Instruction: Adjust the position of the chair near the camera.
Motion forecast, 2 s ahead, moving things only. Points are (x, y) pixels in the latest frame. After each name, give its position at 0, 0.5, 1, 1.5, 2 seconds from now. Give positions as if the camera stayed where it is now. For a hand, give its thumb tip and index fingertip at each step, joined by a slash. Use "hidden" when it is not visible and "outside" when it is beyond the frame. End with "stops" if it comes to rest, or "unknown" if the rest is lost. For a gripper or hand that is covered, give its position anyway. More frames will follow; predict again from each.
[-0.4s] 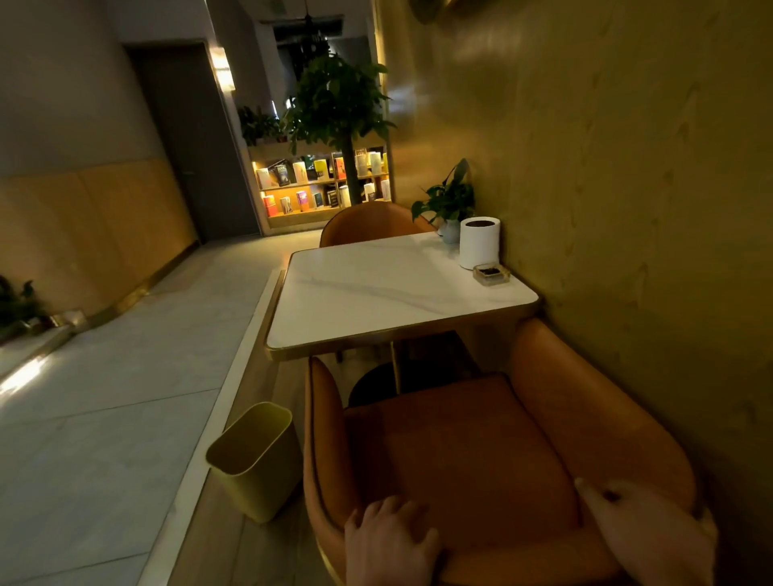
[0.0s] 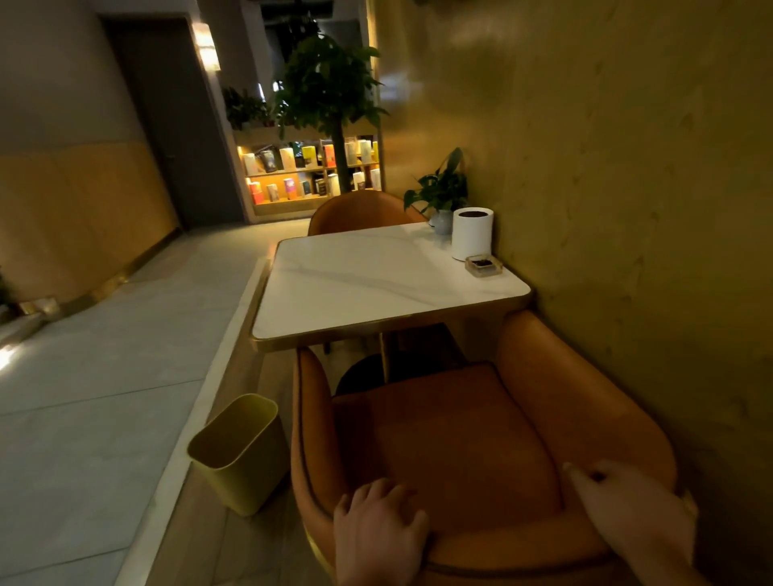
left hand: (426, 498)/(416, 475) (426, 495)/(411, 466) (426, 497)/(406, 460) (428, 491)/(408, 447) (425, 493)/(402, 454)
right hand: (572, 453)/(576, 464) (564, 451)/(576, 471) (553, 451)/(556, 424) (549, 444)/(557, 421) (552, 449)/(560, 430)

